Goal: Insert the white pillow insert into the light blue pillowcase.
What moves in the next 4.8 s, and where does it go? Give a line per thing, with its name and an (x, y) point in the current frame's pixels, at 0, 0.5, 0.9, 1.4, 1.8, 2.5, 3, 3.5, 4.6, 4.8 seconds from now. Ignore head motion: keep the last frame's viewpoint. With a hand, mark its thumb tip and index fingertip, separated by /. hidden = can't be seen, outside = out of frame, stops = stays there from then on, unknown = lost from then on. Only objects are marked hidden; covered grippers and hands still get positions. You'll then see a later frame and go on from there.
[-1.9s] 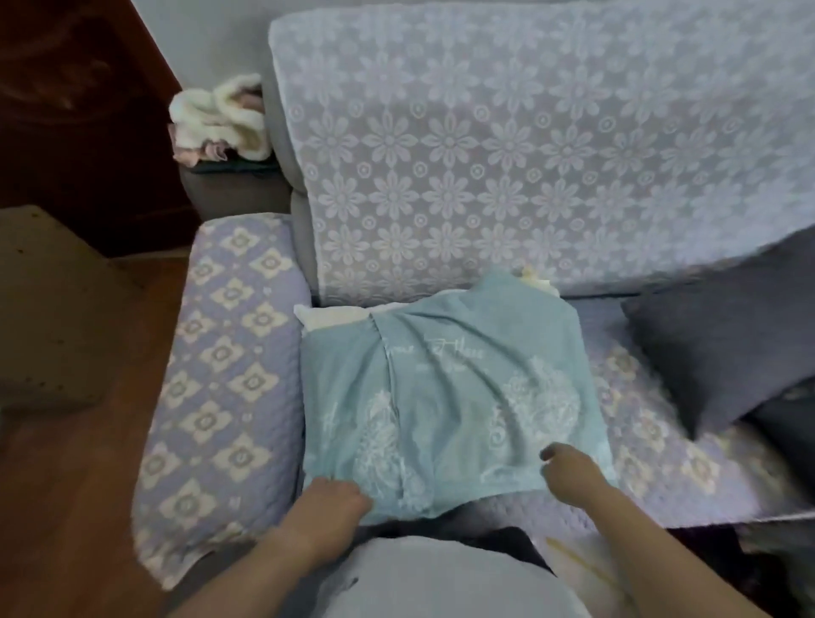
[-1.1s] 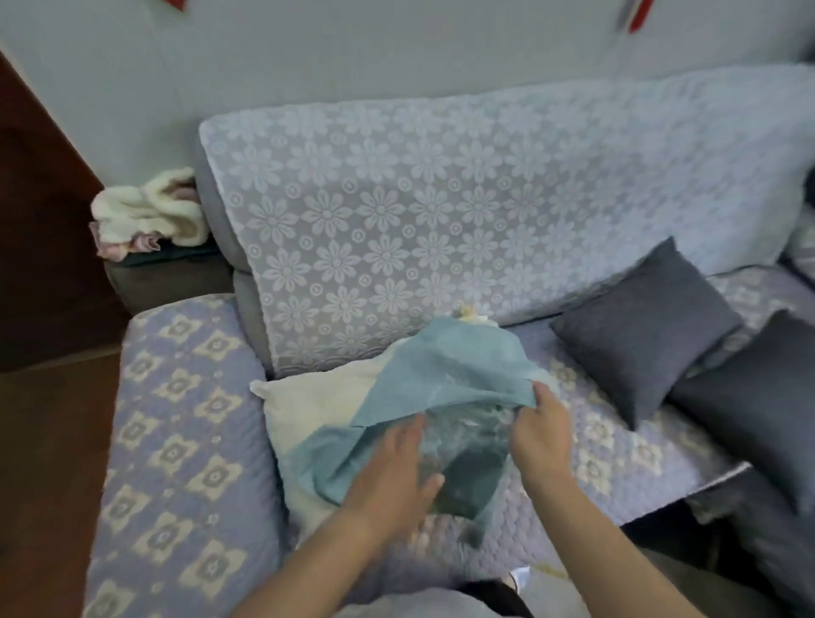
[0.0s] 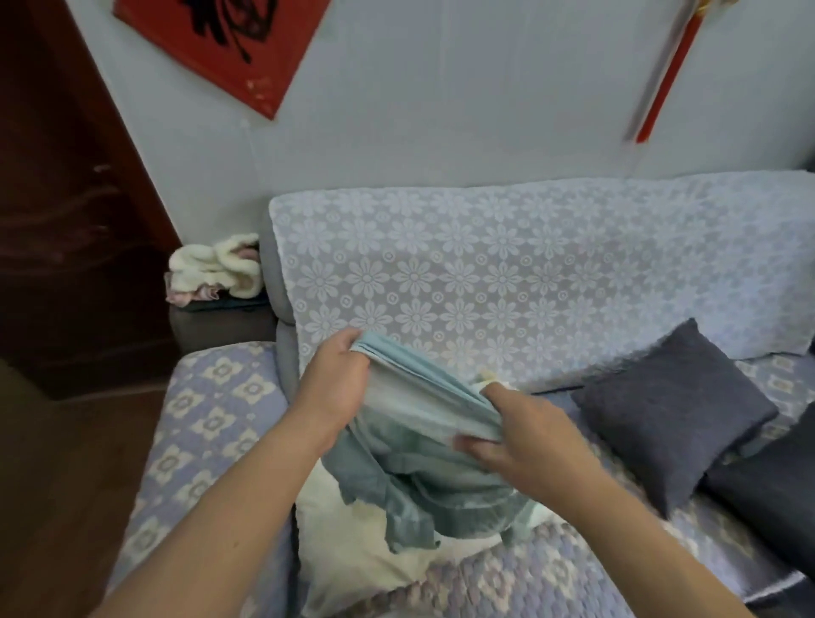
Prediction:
light blue pillowcase: (420, 446) (430, 484) (425, 488) (420, 449) (425, 455) (425, 447) (430, 477) (424, 479) (442, 490) (446, 500)
left hand: (372, 347)/(392, 349) (425, 403)/(442, 391) (390, 378)/(392, 396) (401, 353)/(413, 356) (420, 399)/(432, 384) (409, 369)/(420, 382) (441, 387)/(439, 392) (454, 412)/(441, 428) (442, 415)/(453, 407) (446, 460)/(444, 470)
right hand: (465, 432)/(482, 418) (471, 403)/(440, 395) (480, 425)/(490, 434) (444, 436)/(440, 424) (464, 368)/(445, 362) (485, 381)/(466, 387) (430, 426)/(446, 423) (453, 400)/(441, 383) (453, 412)/(448, 401) (479, 427)/(463, 414)

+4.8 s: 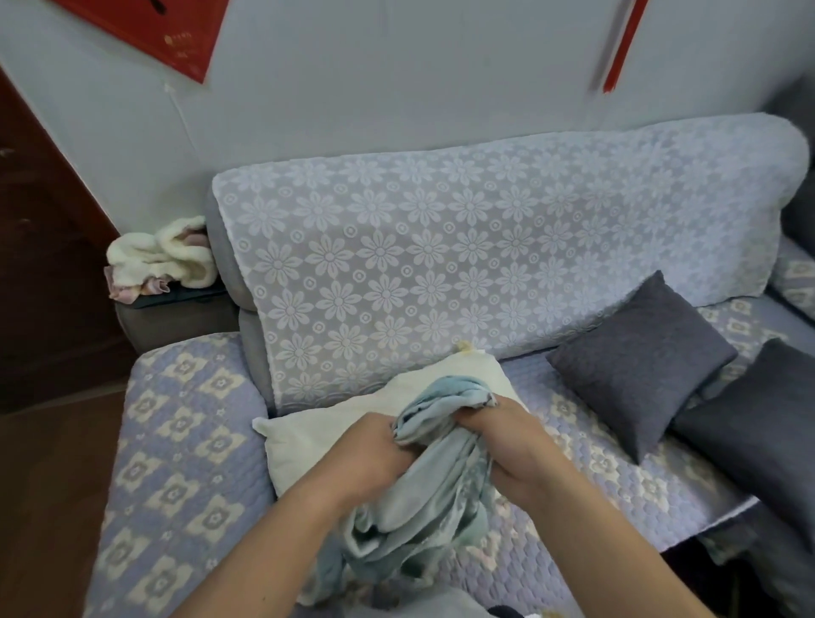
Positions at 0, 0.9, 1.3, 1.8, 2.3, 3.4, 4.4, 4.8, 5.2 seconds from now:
light blue pillowcase: (423, 491) (618, 429) (690, 418) (708, 387) (751, 315) (771, 348) (665, 415) (641, 414) (607, 437)
white pillow insert: (344, 427) (344, 427) (344, 427) (344, 427) (344, 427) (344, 427) (344, 427) (378, 466) (375, 465)
left hand: (420, 449)/(420, 458) (644, 398)/(623, 392) (727, 404)/(697, 411) (704, 336)/(687, 350) (572, 383)/(574, 386) (690, 364)/(685, 365) (552, 448)/(557, 462) (550, 439)/(547, 436) (544, 457)/(546, 458)
right hand: (452, 412)/(435, 398) (607, 385)/(588, 372) (665, 384)/(635, 377) (733, 361)/(674, 367) (768, 307)/(754, 292) outside/(795, 275) (610, 446)/(613, 440) (586, 441)/(588, 431) (589, 473)/(567, 463)

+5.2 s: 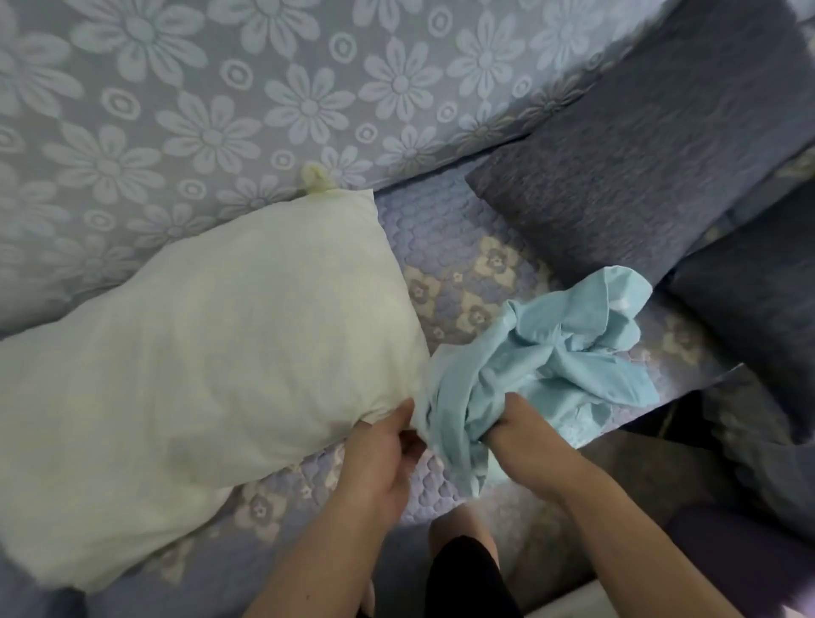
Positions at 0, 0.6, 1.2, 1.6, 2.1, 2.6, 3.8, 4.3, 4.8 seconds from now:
light blue pillowcase: (535, 370) (508, 381) (213, 458) outside outside outside outside outside outside
white pillow insert: (216, 370) (184, 379) hidden hidden hidden hidden hidden hidden hidden
left hand: (417, 403)/(427, 394) (399, 443)/(412, 440) (48, 372)/(80, 459) outside outside outside outside outside outside
right hand: (487, 440)/(447, 427) (423, 411)/(412, 414) (251, 485)/(218, 510) (125, 466)/outside outside unknown

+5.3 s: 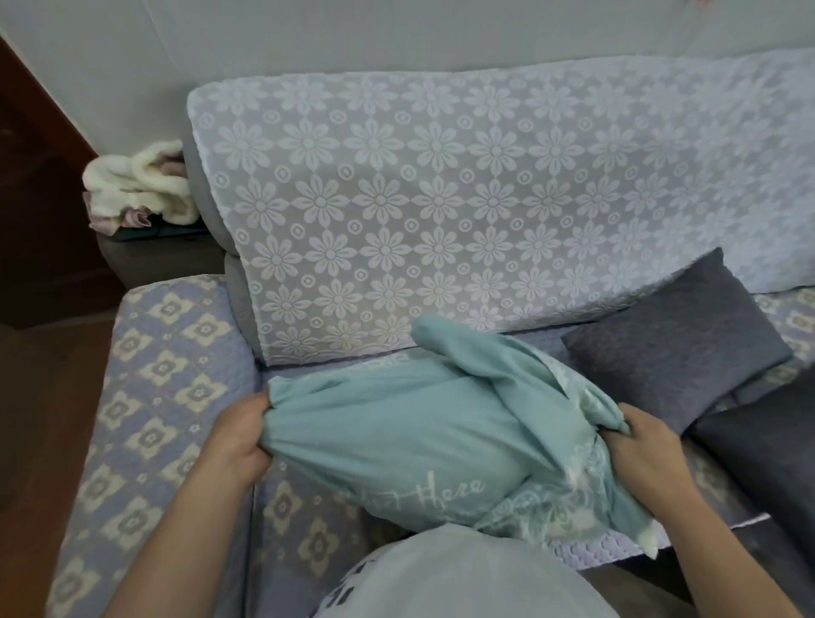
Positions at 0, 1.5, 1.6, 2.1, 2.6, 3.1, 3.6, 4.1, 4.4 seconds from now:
light blue pillowcase: (458, 440) (459, 447) (457, 445) (467, 463) (445, 446) (444, 467) (488, 469) (535, 476) (518, 474)
white pillow insert: hidden hidden hidden (328, 430) (329, 429) (331, 428) (365, 410) (404, 397) (414, 369)
left hand: (291, 386)/(301, 386) (286, 396)/(283, 412) (303, 415)/(299, 429) (412, 457)/(406, 442) (365, 427)/(354, 420) (362, 439)/(376, 451) (420, 414)/(419, 437) (473, 410)/(461, 429) (395, 377)/(385, 392)
right hand: (610, 433)/(600, 438) (566, 416)/(555, 425) (559, 415)/(554, 423) (521, 415)/(543, 424) (473, 391)/(462, 409) (454, 414)/(465, 412) (526, 423)/(543, 437) (609, 420)/(607, 445) (585, 401)/(583, 425)

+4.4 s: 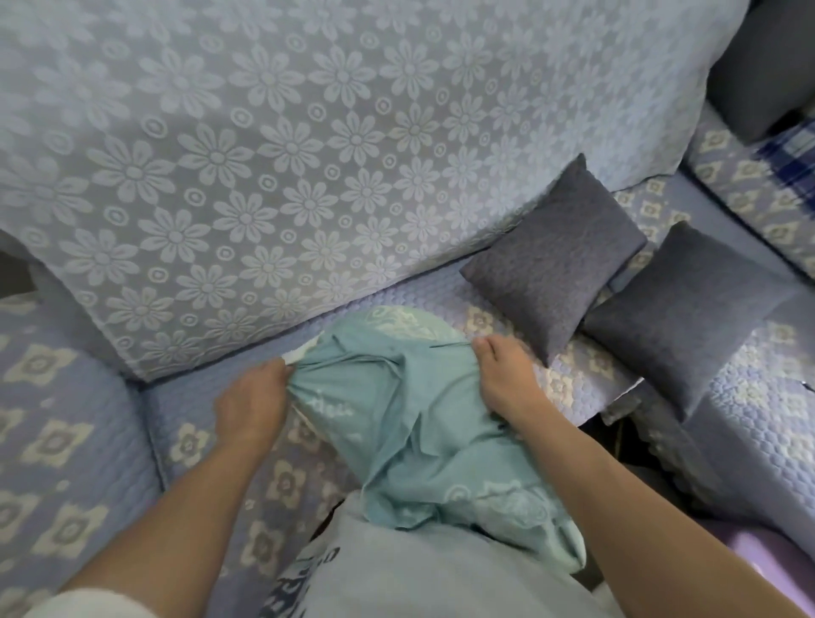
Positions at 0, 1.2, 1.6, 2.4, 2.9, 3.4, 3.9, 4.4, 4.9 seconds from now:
light blue pillowcase: (430, 427) (441, 423) (440, 425) (384, 475) (368, 481) (376, 452) (403, 432) (427, 415) (414, 418)
white pillow insert: (301, 352) (299, 365) (305, 364) (312, 344) (314, 355) (290, 367) (292, 357) (315, 350) (318, 329)
left hand: (285, 365)/(278, 382) (382, 389)/(362, 410) (351, 422)/(326, 434) (336, 380)/(319, 381) (317, 433)/(311, 416) (309, 428)/(294, 415) (292, 432)/(303, 442) (364, 400)/(362, 424) (319, 357)/(325, 369)
right hand: (480, 338)/(481, 362) (486, 333)/(466, 354) (501, 335)/(488, 363) (390, 444)/(425, 450) (350, 385)/(375, 378) (344, 318)/(364, 308) (370, 317)/(379, 295) (444, 396)/(454, 396) (448, 392)/(449, 379)

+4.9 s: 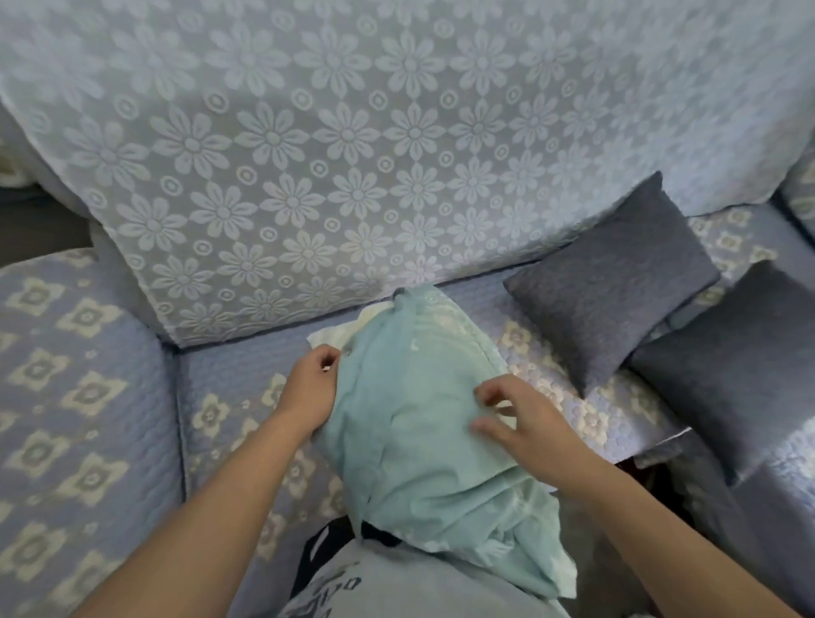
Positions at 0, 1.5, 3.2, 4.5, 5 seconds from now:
light blue pillowcase: (433, 440) (425, 425) (372, 447) (401, 498) (401, 512)
white pillow insert: (346, 329) (322, 356) hidden (407, 364) (387, 367)
left hand: (344, 357)/(347, 370) (361, 417)/(367, 401) unknown
right hand: (473, 419)/(477, 405) (444, 389)/(446, 390) (448, 341)/(438, 295) (462, 421)/(447, 426) (411, 406)/(411, 414)

